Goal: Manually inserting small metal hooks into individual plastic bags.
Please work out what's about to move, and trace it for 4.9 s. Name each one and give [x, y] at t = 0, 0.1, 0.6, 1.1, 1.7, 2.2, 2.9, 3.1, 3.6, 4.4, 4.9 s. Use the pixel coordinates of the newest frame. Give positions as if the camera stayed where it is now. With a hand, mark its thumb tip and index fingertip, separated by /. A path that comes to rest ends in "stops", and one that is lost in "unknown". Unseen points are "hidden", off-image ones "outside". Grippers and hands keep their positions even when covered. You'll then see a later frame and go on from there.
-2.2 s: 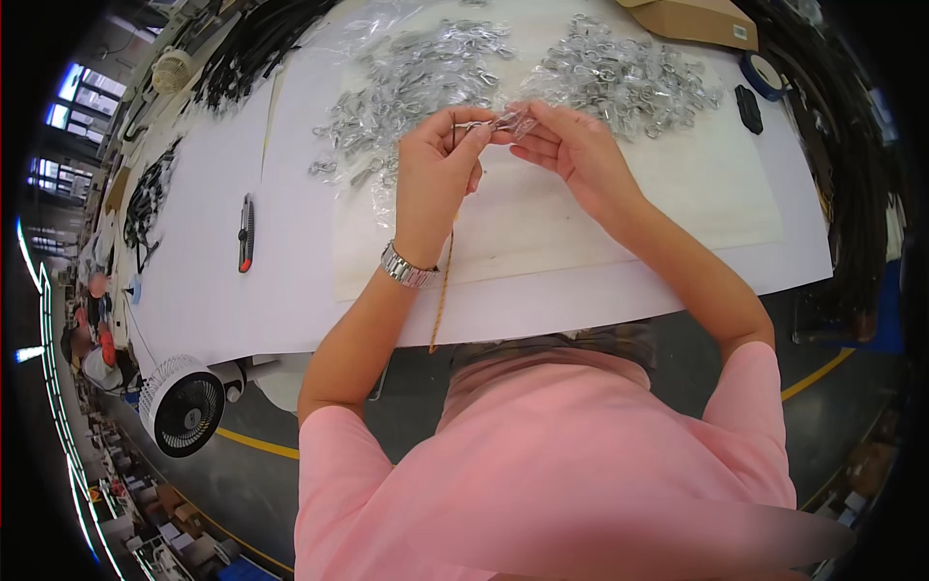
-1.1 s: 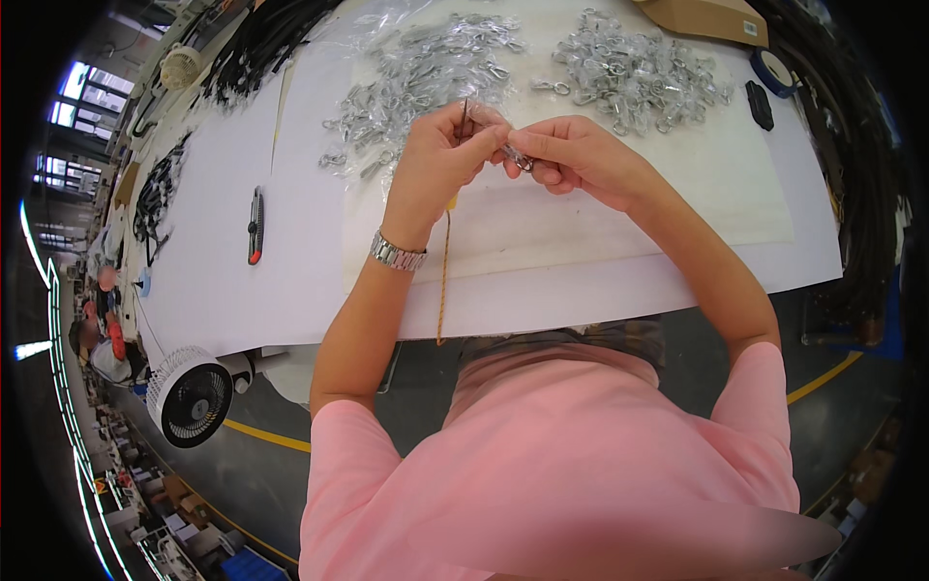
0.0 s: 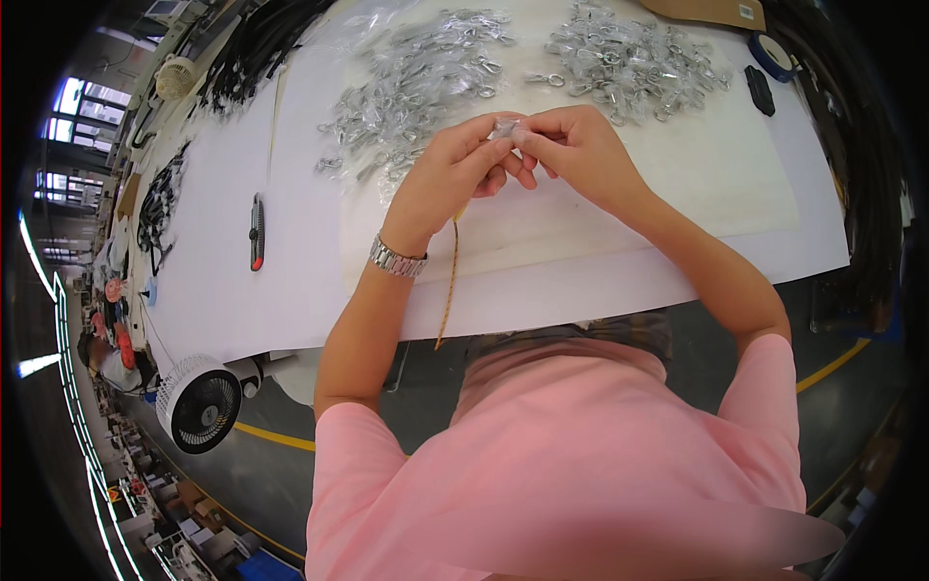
yellow-handled pointed tool with cord: [460, 203] [459, 212] [449, 185] [453, 183] [430, 199] [432, 197] [425, 215] [432, 222] [443, 212] [482, 203] [491, 210]
metal snap hook: hidden hidden hidden [497, 70] [500, 126] [503, 131] [517, 151] [520, 139] [522, 164] [523, 117] [522, 109]
small clear plastic bag: hidden hidden hidden [494, 74] [509, 138] [517, 149] [535, 171] [540, 167] [536, 182] [524, 117] [513, 102]
left hand: [508, 137]/[531, 122] [512, 137]/[534, 125] [460, 104]/[484, 99] [465, 99]/[490, 104] [491, 115]/[485, 124] [487, 109]/[479, 130] [508, 136]/[492, 160] [512, 138]/[493, 146] [517, 140]/[501, 169] [521, 118]/[523, 127] [525, 124]/[541, 138]
right hand: [514, 136]/[512, 150] [517, 131]/[513, 146] [603, 23]/[571, 31] [507, 73]/[520, 60] [516, 124]/[505, 140] [508, 127]/[508, 144] [514, 161]/[511, 173] [512, 154]/[513, 168] [519, 168]/[518, 187] [515, 80]/[491, 93] [532, 83]/[497, 100]

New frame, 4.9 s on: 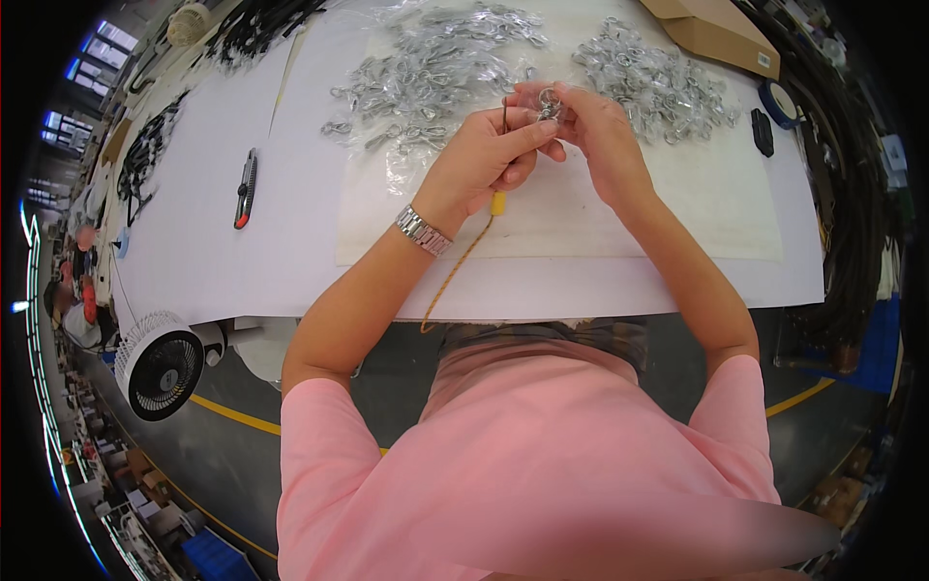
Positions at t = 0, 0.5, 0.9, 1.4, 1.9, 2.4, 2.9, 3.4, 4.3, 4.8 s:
yellow-handled pointed tool with cord: [499, 199] [491, 193] [477, 187] [471, 176] [475, 188] [476, 183] [464, 177] [463, 172] [452, 181] [453, 191]
metal snap hook: [549, 107] [547, 108] [524, 100] [516, 100] [527, 101] [538, 100] [549, 103] [541, 138] [529, 122] [571, 85]
small clear plastic bag: [540, 99] [545, 96] [548, 100] [552, 96] [543, 100] [540, 99] [542, 89] [513, 105] [522, 118] [571, 85]
left hand: [549, 122]/[560, 138] [545, 121]/[557, 134] [532, 107]/[540, 117] [513, 94]/[523, 94] [524, 99]/[522, 105] [523, 98]/[516, 88] [515, 99]/[529, 106] [521, 106]/[526, 103] [526, 125]/[550, 113] [509, 107]/[524, 103]
right hand: [564, 85]/[524, 95] [569, 90]/[537, 98] [574, 87]/[549, 92] [578, 82]/[550, 87] [569, 90]/[537, 95] [569, 92]/[536, 98] [559, 88]/[532, 101] [535, 116]/[516, 140] [542, 118]/[533, 134] [585, 84]/[563, 86]

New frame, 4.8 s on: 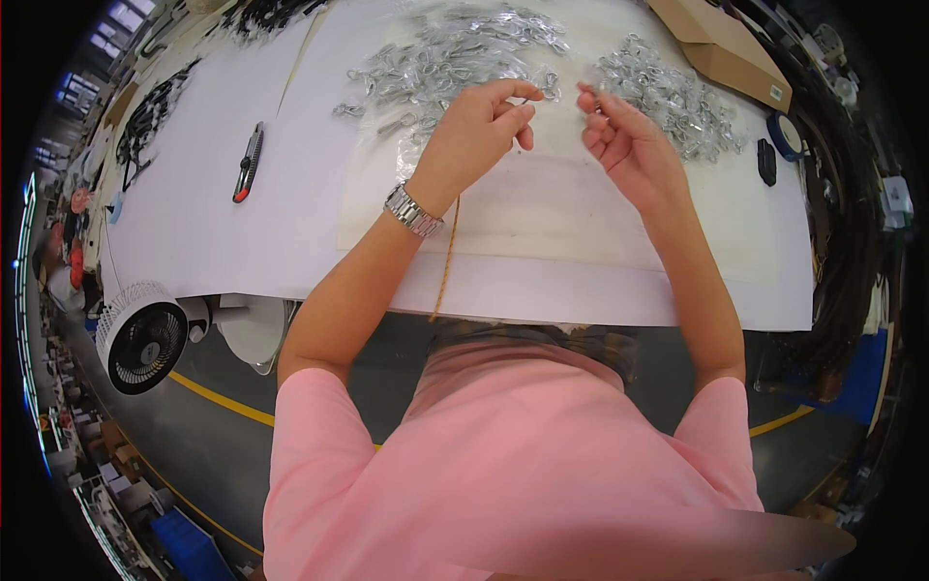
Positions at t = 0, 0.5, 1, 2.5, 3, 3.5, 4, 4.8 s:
yellow-handled pointed tool with cord: [463, 186] [472, 169] [467, 164] [478, 187] [491, 199] [489, 193] [488, 190] [482, 179]
metal snap hook: [550, 86] [549, 82] [541, 79] [565, 126] [574, 135] [569, 122] [566, 129] [550, 115]
small clear plastic bag: hidden hidden hidden [565, 125] [599, 103] [571, 109] [568, 101] [574, 110]
left hand: [529, 109]/[543, 108] [522, 89]/[538, 99] [516, 87]/[529, 98] [543, 112]/[548, 117] [569, 140]/[573, 155] [569, 139]/[567, 148] [570, 138]/[566, 149] [541, 110]/[548, 109]
right hand: [606, 97]/[583, 96] [561, 95]/[566, 90] [555, 87]/[562, 85] [583, 100]/[573, 108] [597, 90]/[583, 94] [595, 97]/[562, 98] [591, 106]/[558, 108] [606, 100]/[576, 94]

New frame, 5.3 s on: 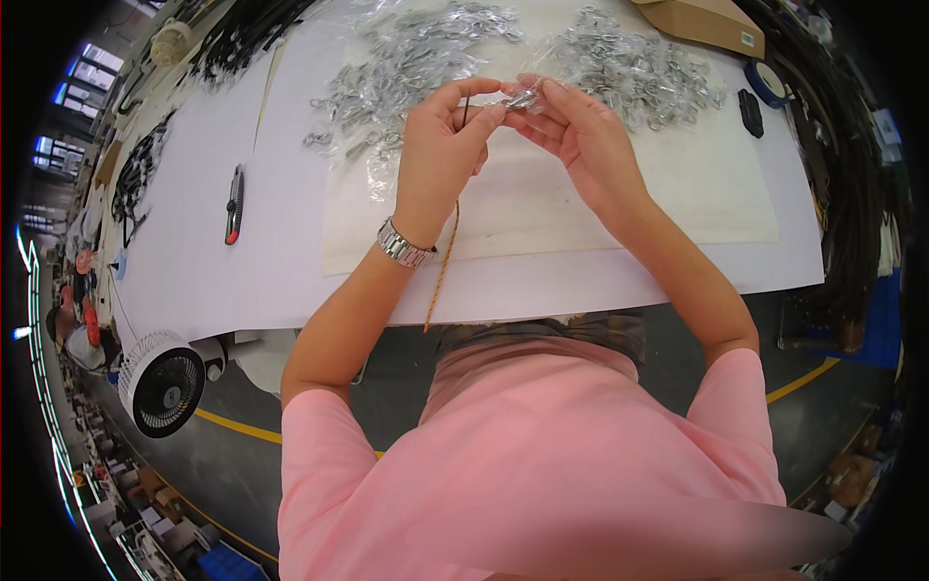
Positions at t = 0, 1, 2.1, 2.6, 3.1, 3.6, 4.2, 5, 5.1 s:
yellow-handled pointed tool with cord: [459, 189] [442, 180] [421, 169] [429, 187] [441, 206] [424, 162] [421, 184] [435, 175] [432, 174]
metal snap hook: [515, 102] [517, 126] [497, 118] [509, 122] [517, 120] hidden hidden hidden hidden
small clear plastic bag: [527, 92] [505, 92] [468, 99] [502, 121] [516, 117] hidden hidden hidden hidden
metal snap hook: hidden hidden hidden hidden hidden [518, 113] [513, 125] [493, 115] [496, 109]
small clear plastic bag: hidden hidden hidden hidden hidden [510, 110] [502, 117] [475, 117] [471, 114]
left hand: [503, 105]/[505, 90] [488, 89]/[502, 90] [436, 77]/[455, 82] [492, 128]/[528, 114] [501, 120]/[519, 105] [441, 75]/[464, 78] [485, 98]/[475, 93] [468, 78]/[472, 108] [457, 72]/[467, 105]
right hand: [557, 82]/[524, 81] [528, 99]/[502, 83] [514, 127]/[515, 150] [519, 125]/[520, 146] [517, 129]/[518, 146] [528, 78]/[529, 70] [528, 113]/[531, 117] [514, 98]/[507, 113] [518, 90]/[507, 106]

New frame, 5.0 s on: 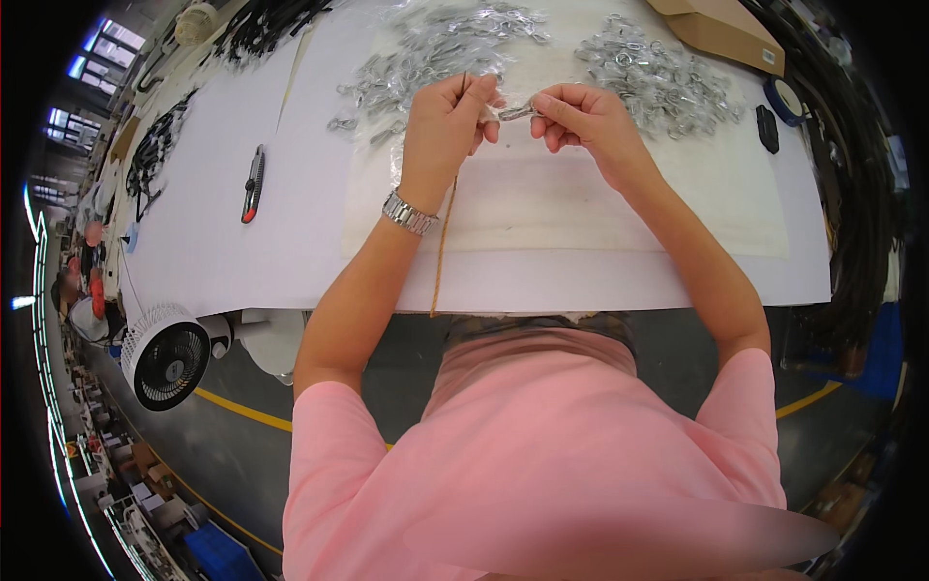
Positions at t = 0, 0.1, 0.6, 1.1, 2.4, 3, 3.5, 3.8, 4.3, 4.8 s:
yellow-handled pointed tool with cord: [457, 167] [455, 166] [478, 183] [485, 188] [477, 170] [479, 172] [489, 181] [473, 172] [473, 166] [445, 159]
metal snap hook: [518, 112] [522, 107] [530, 114] [539, 108] [509, 94] [525, 95] [543, 106] [536, 133] [544, 132] [537, 105]
small clear plastic bag: [501, 113] [497, 110] [523, 118] [578, 85] [553, 98] [543, 93] [532, 91] [527, 93] [513, 96] [509, 91]
left hand: [496, 75]/[498, 105] [486, 68]/[493, 101] [518, 98]/[522, 113] [531, 107]/[548, 119] [513, 92]/[525, 96] [521, 95]/[523, 82] [541, 97]/[550, 93] [519, 95]/[530, 110] [525, 100]/[531, 97] [489, 99]/[504, 98]
right hand: [540, 97]/[532, 112] [545, 90]/[532, 104] [549, 85]/[553, 93] [582, 56]/[572, 66] [578, 83]/[550, 91] [576, 84]/[550, 87] [560, 90]/[528, 91] [541, 100]/[525, 80] [545, 104]/[526, 126] [545, 104]/[528, 116]

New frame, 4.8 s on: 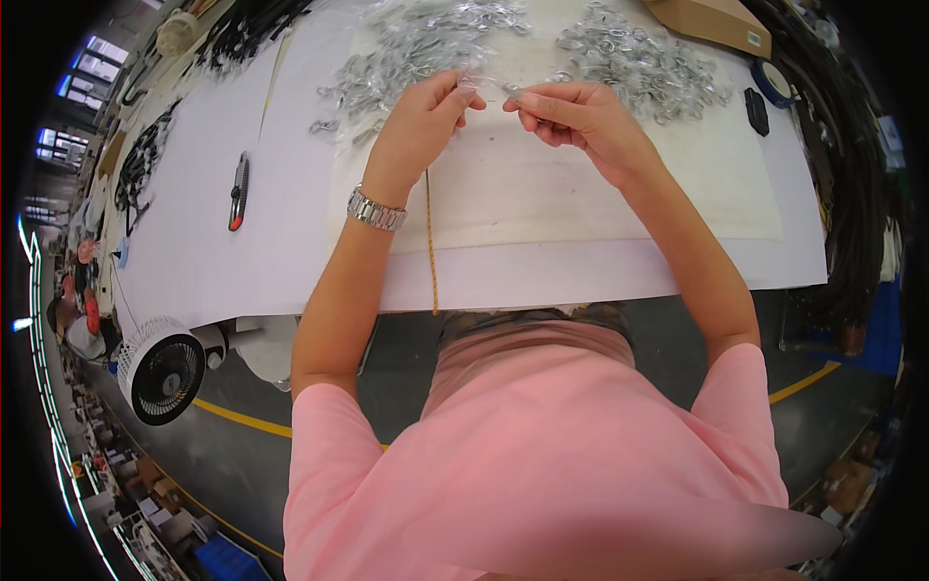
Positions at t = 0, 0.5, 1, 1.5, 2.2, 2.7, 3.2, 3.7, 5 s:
yellow-handled pointed tool with cord: [428, 157] [454, 189] [441, 143] [425, 129] [421, 153] [402, 157] [418, 161] [419, 161] [451, 168]
small clear plastic bag: [489, 84] [512, 96] hidden hidden hidden hidden hidden hidden hidden
metal snap hook: hidden hidden hidden hidden [475, 94] [486, 114] [505, 117] [509, 134] [551, 89]
small clear plastic bag: hidden hidden hidden [453, 62] [474, 85] [474, 80] [516, 121] [521, 140] [554, 97]
left hand: [469, 94]/[485, 92] [513, 105]/[527, 118] [447, 61]/[469, 59] [402, 61]/[419, 54] [460, 67]/[464, 93] [455, 70]/[450, 87] [492, 88]/[481, 106] [494, 100]/[483, 116] [524, 95]/[521, 97]
right hand: [526, 96]/[510, 108] [526, 99]/[518, 100] [640, 26]/[601, 24] [456, 56]/[463, 48] [488, 76]/[487, 82] [499, 70]/[498, 63] [507, 87]/[490, 99] [501, 110]/[490, 123] [557, 62]/[535, 66]

